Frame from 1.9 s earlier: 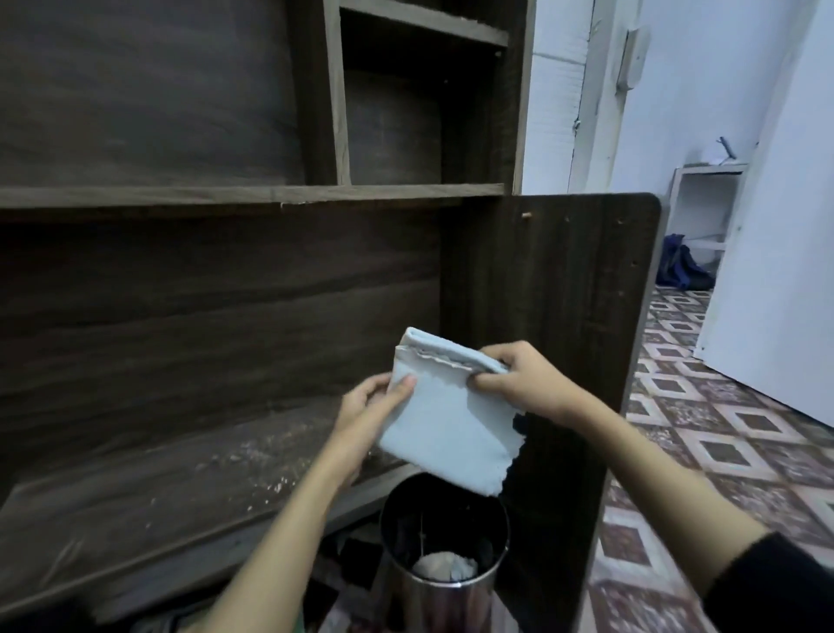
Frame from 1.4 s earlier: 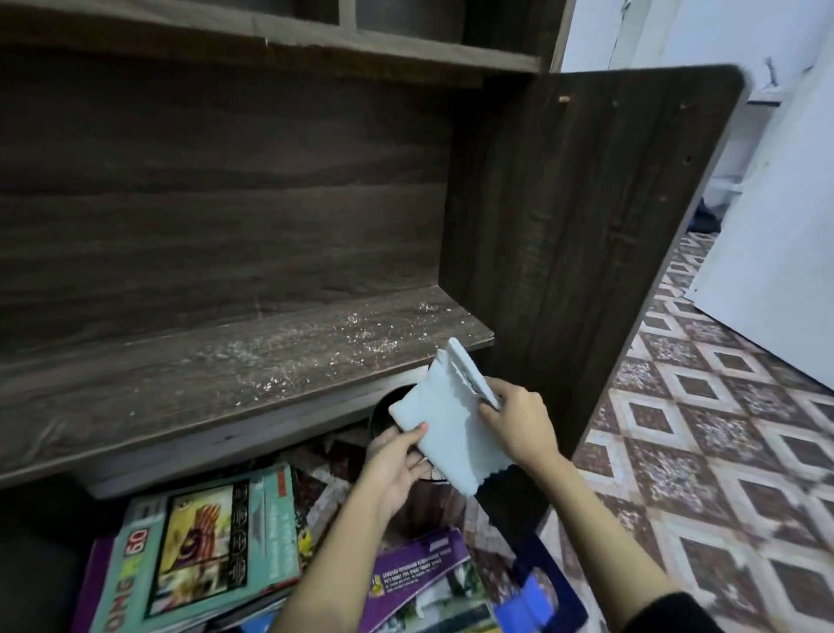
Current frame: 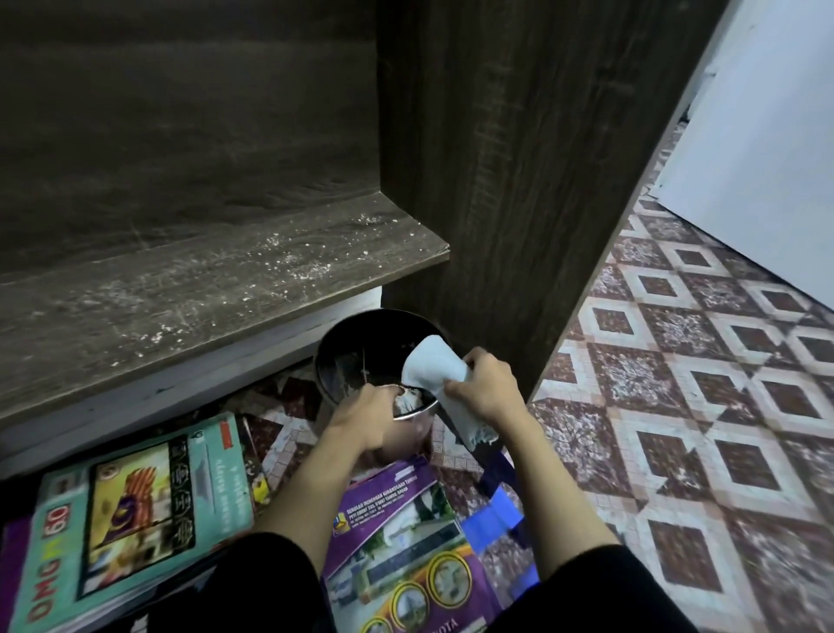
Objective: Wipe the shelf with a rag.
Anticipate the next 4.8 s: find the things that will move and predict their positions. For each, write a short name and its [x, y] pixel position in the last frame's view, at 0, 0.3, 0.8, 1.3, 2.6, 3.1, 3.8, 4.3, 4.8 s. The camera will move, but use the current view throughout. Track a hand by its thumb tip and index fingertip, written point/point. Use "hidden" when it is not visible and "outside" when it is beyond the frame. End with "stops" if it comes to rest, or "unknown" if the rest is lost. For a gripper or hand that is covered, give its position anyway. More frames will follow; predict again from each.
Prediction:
light blue rag: [440, 376] [447, 370] [439, 355] [334, 294] [96, 339] [94, 349] [82, 361] [35, 304] outside
metal trash can: [380, 378] [380, 376] [360, 372] [217, 461] outside outside outside outside outside
left hand: [417, 420]/[404, 392] [398, 432]/[391, 410] [379, 401]/[380, 384] [301, 434]/[299, 414] [157, 492]/[155, 478] [114, 516]/[119, 498] [95, 524]/[97, 500] [53, 542]/[56, 521] [47, 547]/[48, 525]
right hand: [444, 381]/[462, 367] [452, 377]/[472, 363] [446, 365]/[464, 348] [347, 322]/[375, 290] [95, 363]/[73, 325] [101, 337]/[63, 309] [107, 393]/[73, 326] [75, 326]/[27, 277] outside

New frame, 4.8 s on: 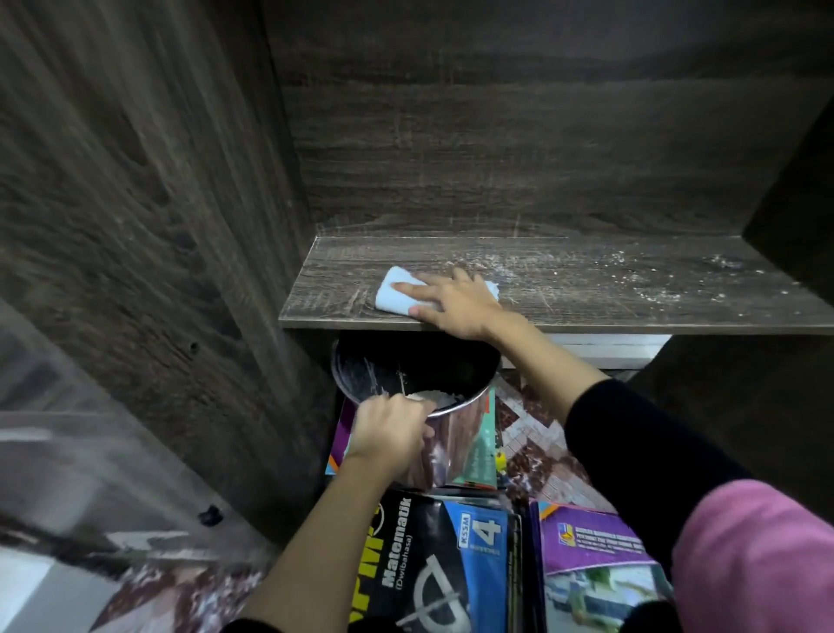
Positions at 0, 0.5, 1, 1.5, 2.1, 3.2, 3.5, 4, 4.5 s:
light blue rag: [407, 291] [506, 294] [800, 279] [786, 286] [672, 277] [645, 273] [609, 294] [806, 262] [756, 250]
metal trash can: [418, 398] [449, 400] [584, 389] [661, 394] [649, 394] [611, 391] [608, 396] [615, 392] [615, 390]
left hand: [431, 418]/[428, 404] [459, 424]/[454, 407] [591, 418]/[584, 415] [661, 425]/[657, 419] [640, 420]/[648, 417] [599, 412]/[612, 406] [610, 415]/[612, 405] [611, 423]/[613, 422] [628, 417]/[611, 412]
right hand: [410, 305]/[393, 280] [511, 311]/[503, 278] [790, 300]/[796, 270] [772, 305]/[787, 270] [667, 285]/[666, 256] [646, 286]/[634, 255] [619, 305]/[595, 282] [806, 275]/[816, 242] [745, 267]/[766, 234]

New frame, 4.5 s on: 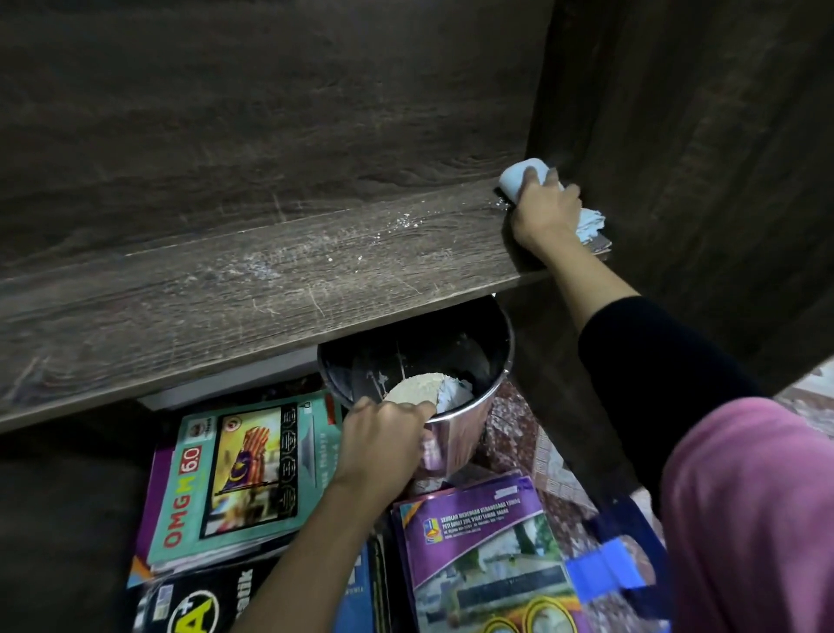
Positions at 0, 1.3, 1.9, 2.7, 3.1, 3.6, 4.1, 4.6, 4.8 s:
light blue rag: [532, 185] [437, 192] [379, 213] [345, 286] [345, 321] [404, 229] [382, 281] [520, 207] [504, 232]
metal trash can: [420, 382] [407, 386] [416, 385] [399, 394] [375, 402] [373, 404] [369, 407] [395, 389] [407, 388]
left hand: [435, 411]/[422, 407] [415, 417]/[411, 416] [416, 421]/[416, 417] [395, 416]/[402, 417] [379, 419]/[374, 411] [377, 417]/[374, 410] [379, 420]/[373, 410] [393, 419]/[396, 414] [393, 421]/[406, 417]
right hand: [525, 206]/[537, 166] [435, 192]/[431, 173] [374, 206]/[362, 193] [342, 280]/[319, 266] [345, 316]/[324, 300] [419, 246]/[395, 206] [390, 303]/[373, 249] [527, 224]/[515, 187] [511, 252]/[502, 212]

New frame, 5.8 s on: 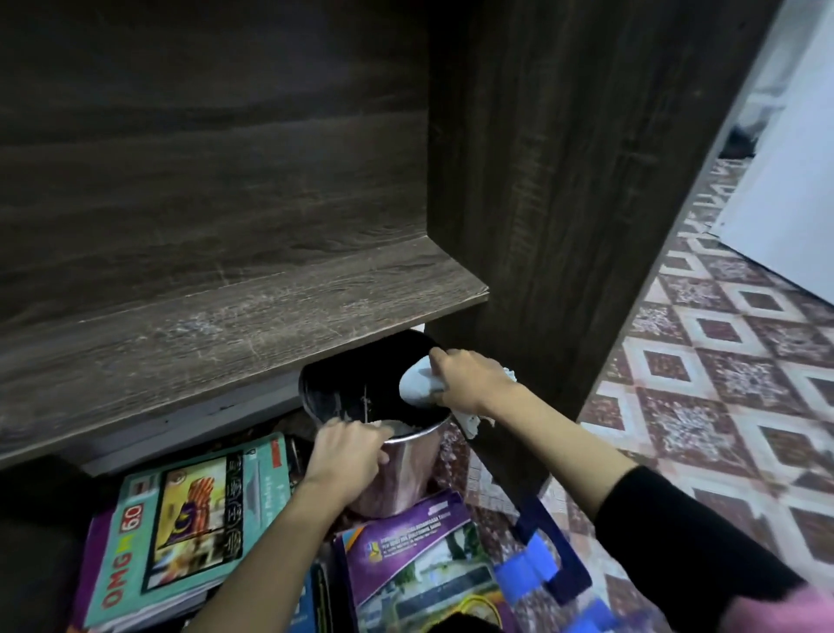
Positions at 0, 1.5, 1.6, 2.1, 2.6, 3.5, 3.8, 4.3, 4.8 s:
light blue rag: [427, 384] [446, 387] [447, 390] [445, 372] [486, 201] outside outside outside outside
metal trash can: [382, 418] [414, 414] [430, 397] stops
left hand: [384, 437]/[388, 422] [452, 450]/[432, 426] [449, 425]/[424, 397] [413, 391]/[430, 360] [424, 213]/[450, 173] outside outside outside outside
right hand: [434, 391]/[436, 362] [469, 382]/[465, 358] [464, 381]/[462, 356] [476, 376]/[450, 346] [527, 223]/[515, 182] outside outside outside outside

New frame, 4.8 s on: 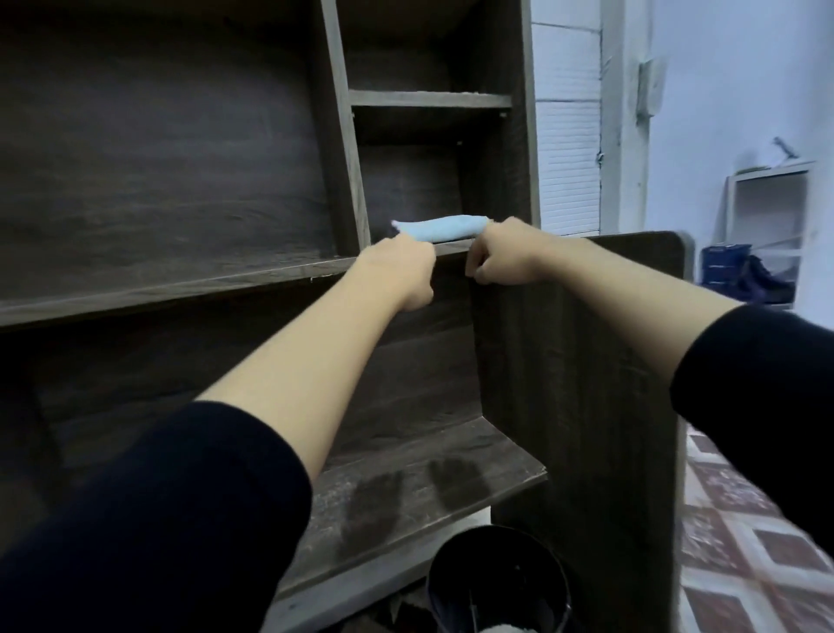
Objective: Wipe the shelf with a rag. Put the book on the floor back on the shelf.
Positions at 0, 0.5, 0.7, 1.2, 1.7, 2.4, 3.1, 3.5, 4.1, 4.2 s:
left hand: [422, 279]/[422, 262] [386, 478]/[388, 464] [367, 542]/[367, 523] outside outside outside outside outside outside outside
right hand: [479, 270]/[467, 273] [475, 438]/[470, 437] [465, 519]/[457, 515] outside outside outside outside outside outside outside

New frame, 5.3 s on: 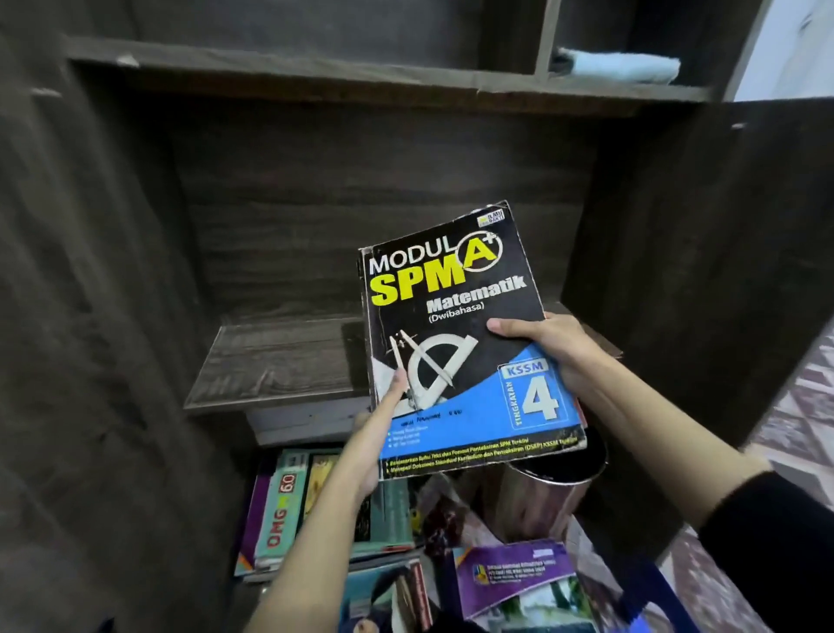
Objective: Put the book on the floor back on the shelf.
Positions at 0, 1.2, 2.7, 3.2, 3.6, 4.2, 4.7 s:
stack of books with black Matematik cover: [467, 342] [446, 369] [505, 380] [502, 377] [502, 378] [509, 412] [509, 412]
pink book: hidden hidden [496, 358] [492, 356] [488, 356] [479, 361] [465, 356]
left hand: [413, 363]/[399, 393] [414, 379]/[423, 397] [452, 385]/[461, 391] [456, 381]/[450, 381] [457, 387]/[456, 386] [437, 371]/[439, 381] [384, 354]/[396, 370]
right hand: [488, 329]/[499, 325] [440, 457]/[456, 380] [515, 382]/[526, 399] [506, 372]/[504, 391] [565, 368]/[626, 394] [522, 355]/[573, 358] [538, 339]/[516, 357]

